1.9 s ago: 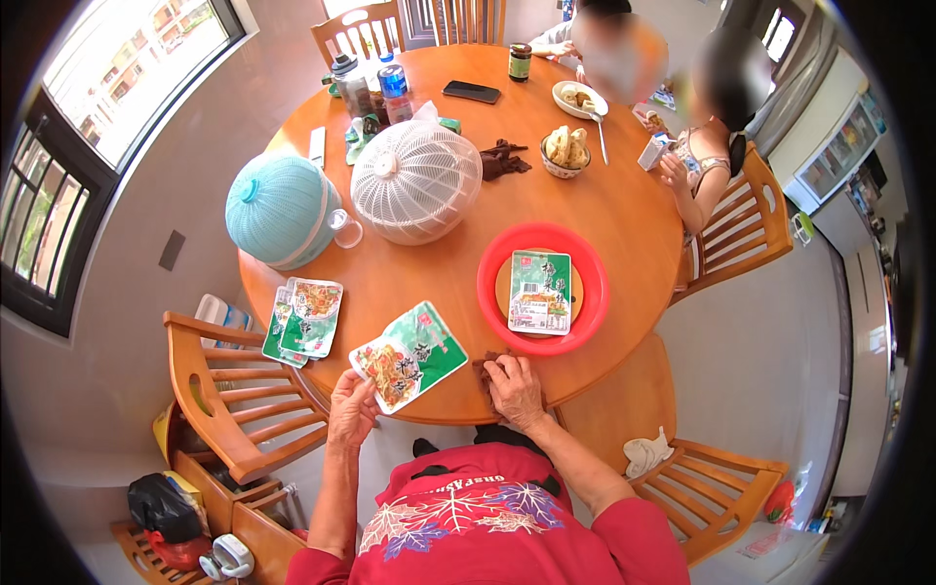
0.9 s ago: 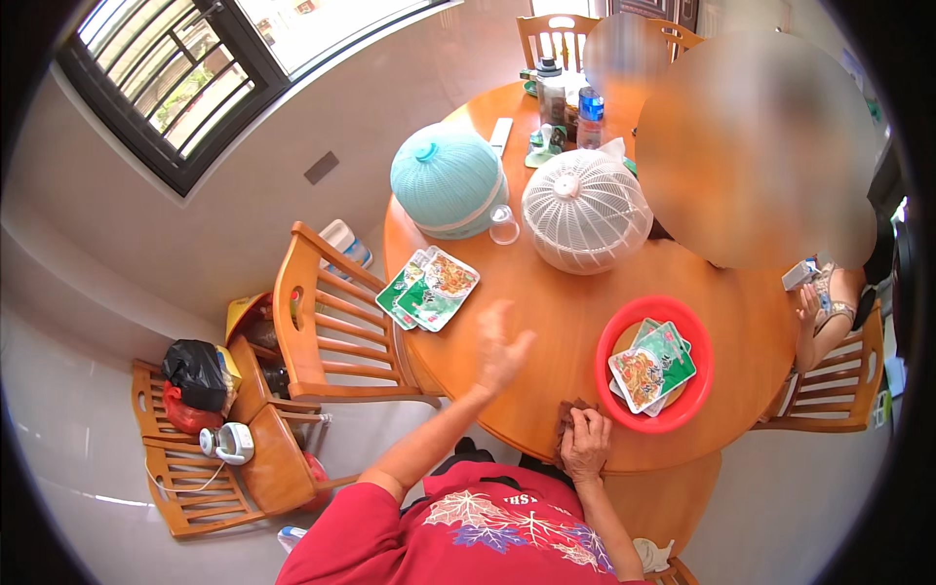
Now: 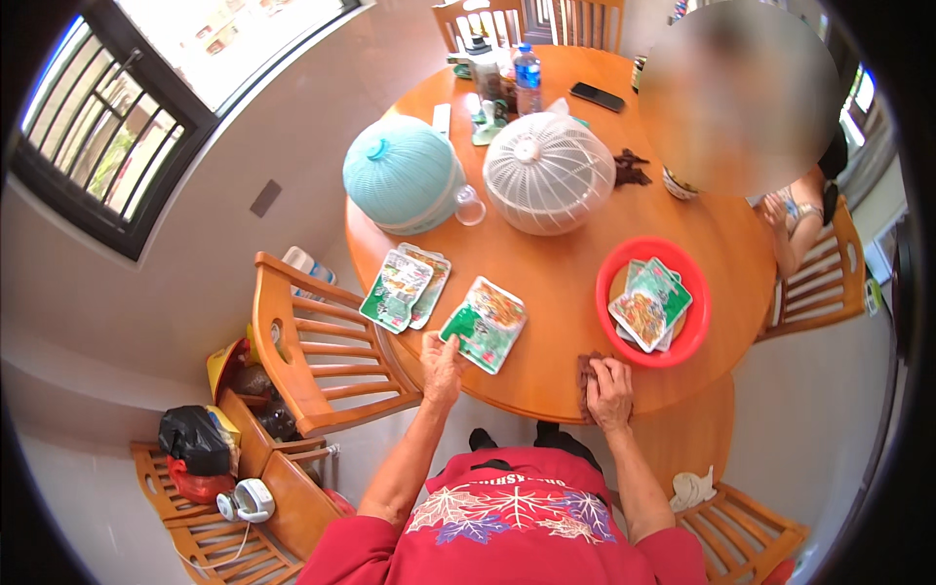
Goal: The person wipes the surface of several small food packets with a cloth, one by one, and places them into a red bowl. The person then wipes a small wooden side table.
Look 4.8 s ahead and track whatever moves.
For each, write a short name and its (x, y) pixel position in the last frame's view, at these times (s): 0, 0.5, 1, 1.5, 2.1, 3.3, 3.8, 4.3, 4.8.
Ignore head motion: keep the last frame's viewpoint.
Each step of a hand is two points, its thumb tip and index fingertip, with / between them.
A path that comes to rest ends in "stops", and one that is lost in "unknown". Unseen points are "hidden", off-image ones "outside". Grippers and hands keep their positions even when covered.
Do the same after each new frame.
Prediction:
green and white food packet: (484, 323) (525, 350) (525, 361) (517, 360) (520, 360) (514, 368) (519, 357) (512, 360) (511, 360)
brown wiping cloth: (588, 377) (496, 356) (520, 351) (558, 328) (513, 399) (513, 345) (497, 410) (533, 341) (526, 350)
left hand: (454, 336)/(448, 335) (483, 369)/(491, 363) (481, 366)/(494, 360) (478, 366)/(492, 360) (474, 363)/(493, 359) (469, 362)/(495, 361) (467, 356)/(493, 360) (492, 364)/(493, 356) (485, 359)/(498, 354)
right hand: (597, 377)/(597, 361) (488, 369)/(490, 362) (495, 355)/(496, 350) (553, 336)/(556, 324) (516, 414)/(510, 400) (516, 357)/(510, 339) (494, 396)/(480, 389) (543, 351)/(538, 333) (534, 350)/(533, 333)

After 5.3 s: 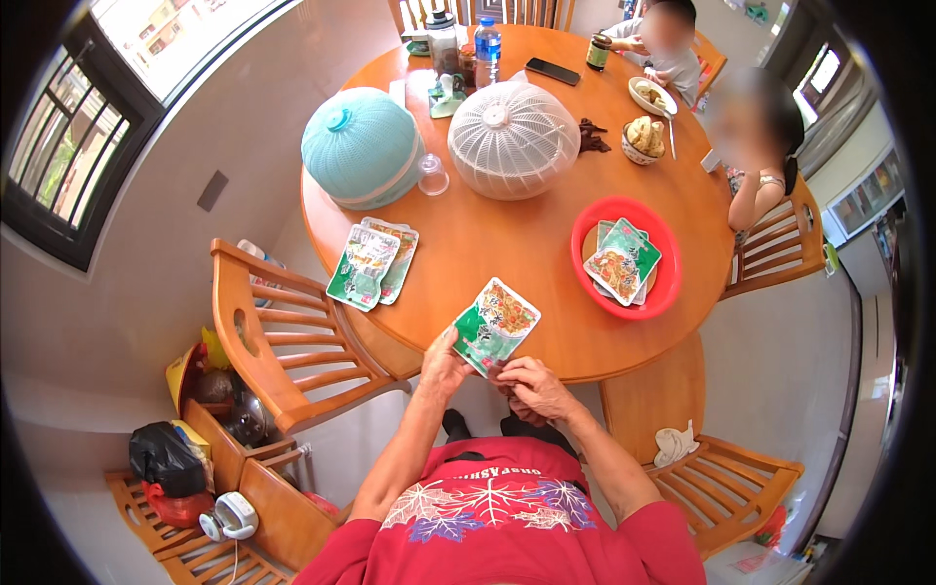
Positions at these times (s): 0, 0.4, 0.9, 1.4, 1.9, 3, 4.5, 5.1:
green and white food packet: (493, 326) (486, 307) (480, 326) (479, 334) (482, 326) (488, 339) (485, 309) (490, 303)
brown wiping cloth: (503, 380) (549, 364) (504, 299) (477, 303) (515, 314) (502, 301) (471, 294) (468, 323)
left hand: (451, 323)/(469, 317) (484, 343)/(493, 328) (485, 372)/(499, 354) (486, 374)/(500, 356) (496, 376)/(503, 353) (488, 321)/(471, 295) (458, 320)/(460, 323) (456, 319)/(459, 320)
right hand: (516, 385)/(502, 378) (558, 351)/(553, 338) (508, 310)/(503, 297) (484, 309)/(478, 304) (518, 330)/(515, 315) (510, 319)/(504, 304) (478, 302)/(475, 289) (480, 340)/(474, 325)

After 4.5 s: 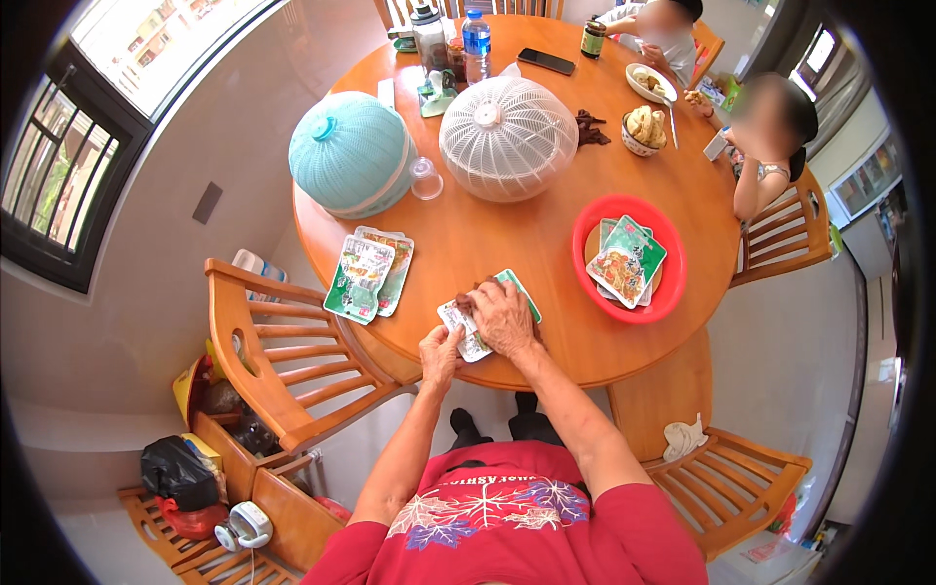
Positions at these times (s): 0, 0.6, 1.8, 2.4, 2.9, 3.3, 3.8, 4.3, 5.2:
green and white food packet: (487, 314) (492, 308) (487, 311) (490, 305) (486, 309) (483, 314) (594, 257) (622, 247) (622, 247)
brown wiping cloth: (472, 300) (470, 331) (525, 270) (469, 369) (499, 323) (575, 327) (578, 329) (573, 363) (583, 337)
left hand: (460, 326)/(463, 329) (459, 325)/(461, 326) (462, 322)/(467, 324) (436, 307)/(458, 317) (452, 317)/(458, 319) (449, 321)/(453, 314) (566, 269)/(565, 251) (607, 285)/(586, 246) (345, 299)/(340, 302)
right hand: (480, 309)/(477, 295) (483, 347)/(476, 333) (527, 278)/(530, 270) (459, 346)/(450, 337) (503, 341)/(501, 321) (577, 338)/(578, 320) (581, 347)/(585, 329) (578, 351)/(581, 333) (594, 347)/(592, 329)

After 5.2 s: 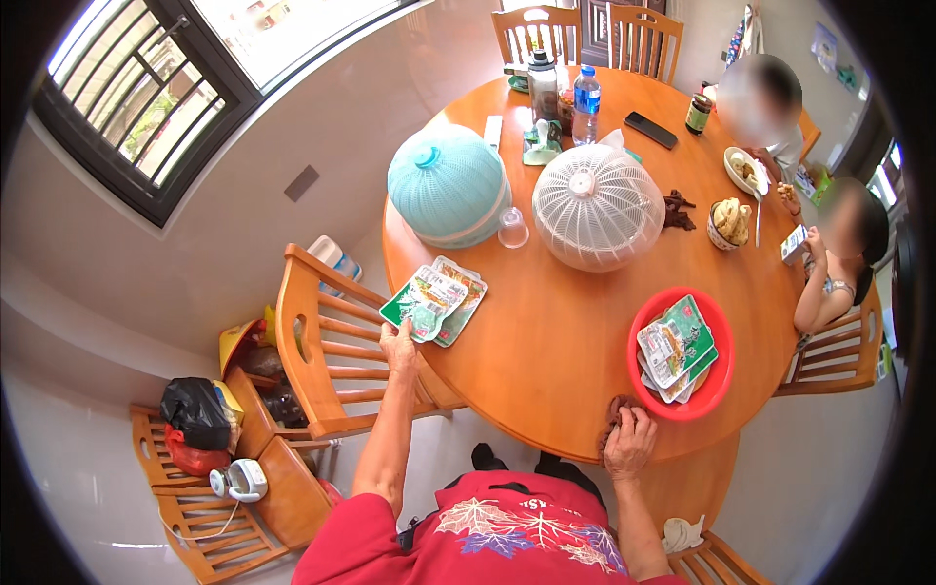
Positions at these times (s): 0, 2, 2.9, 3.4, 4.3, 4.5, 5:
green and white food packet: (424, 303) (526, 376) stops
brown wiping cloth: (616, 415) (534, 353) (535, 368) (552, 391) (528, 392) (545, 395) (520, 351)
left hand: (408, 317)/(403, 318) (504, 377)/(518, 373) (500, 373)/(519, 371) stops
right hand: (623, 427)/(626, 410) (537, 360)/(542, 349) (531, 393)/(536, 370) (549, 413)/(548, 397) (542, 408)/(540, 386) (553, 410)/(559, 387) (520, 371)/(519, 355)

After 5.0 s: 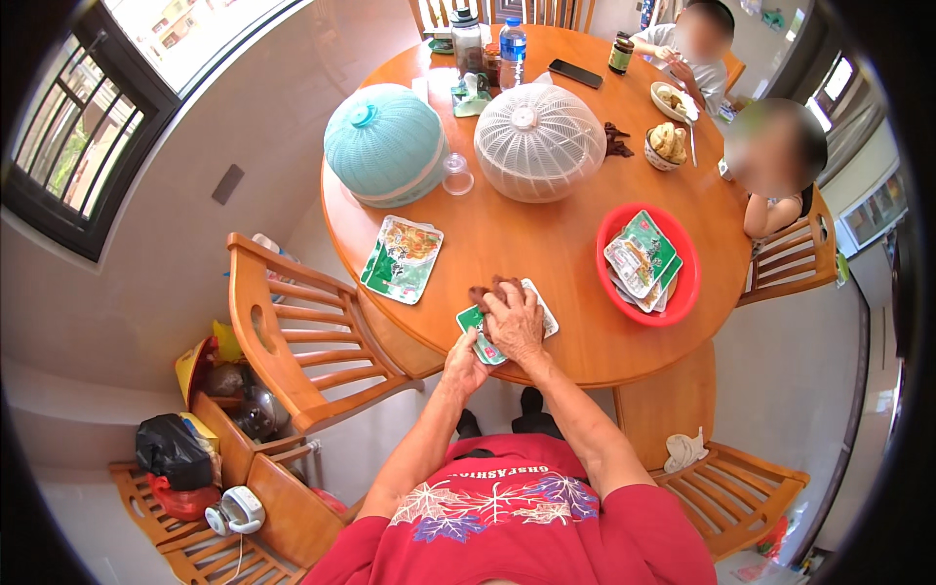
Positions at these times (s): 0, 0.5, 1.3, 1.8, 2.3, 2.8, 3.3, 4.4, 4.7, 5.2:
green and white food packet: (503, 322) (510, 319) (505, 286) (515, 327) (512, 333) (512, 334) (513, 327) (506, 322) stops
brown wiping cloth: (490, 294) (479, 356) (568, 323) (494, 325) (547, 290) (514, 288) (545, 351) (514, 294) (573, 305) (548, 320)
left hand: (467, 323)/(489, 316) (439, 314)/(492, 317) (490, 302)/(501, 289) (499, 373)/(511, 359) (502, 373)/(518, 354) (512, 377)/(521, 355) (524, 373)/(518, 344) (484, 328)/(486, 322) stops
right hand: (494, 315)/(489, 298) (493, 363)/(479, 352) (580, 336)/(578, 315) (502, 340)/(494, 329) (555, 300)/(549, 285) (523, 300)/(516, 290) (545, 373)/(535, 356) (516, 313)/(516, 299) (573, 318)/(574, 302) (553, 335)/(550, 325)

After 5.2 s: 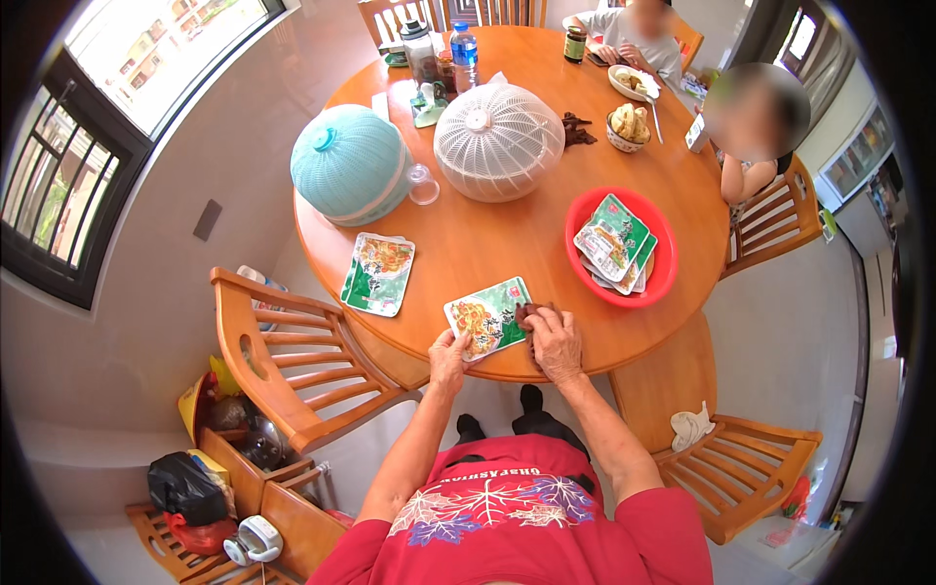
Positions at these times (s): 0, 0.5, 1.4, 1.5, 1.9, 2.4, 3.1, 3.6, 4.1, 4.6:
green and white food packet: (488, 319) (488, 321) (488, 318) (490, 316) (489, 315) (491, 312) (479, 320) (479, 314) (538, 281) (615, 258)
brown wiping cloth: (528, 316) (529, 303) (513, 299) (507, 315) (492, 316) (459, 343) (502, 290) (478, 349) (574, 330) (583, 347)
left hand: (466, 331)/(468, 326) (467, 333)/(467, 327) (468, 329)/(467, 322) (468, 329)/(467, 322) (454, 320)/(470, 319) (417, 319)/(464, 314) (453, 329)/(460, 325) (447, 332)/(450, 325) (515, 303)/(508, 277) (608, 281)/(603, 273)
right hand: (536, 330)/(531, 320) (536, 318)/(535, 301) (521, 314)/(524, 294) (518, 335)/(518, 312) (502, 326)/(493, 313) (468, 362)/(456, 345) (506, 307)/(503, 288) (494, 369)/(481, 352) (586, 351)/(579, 334) (588, 349)/(582, 333)

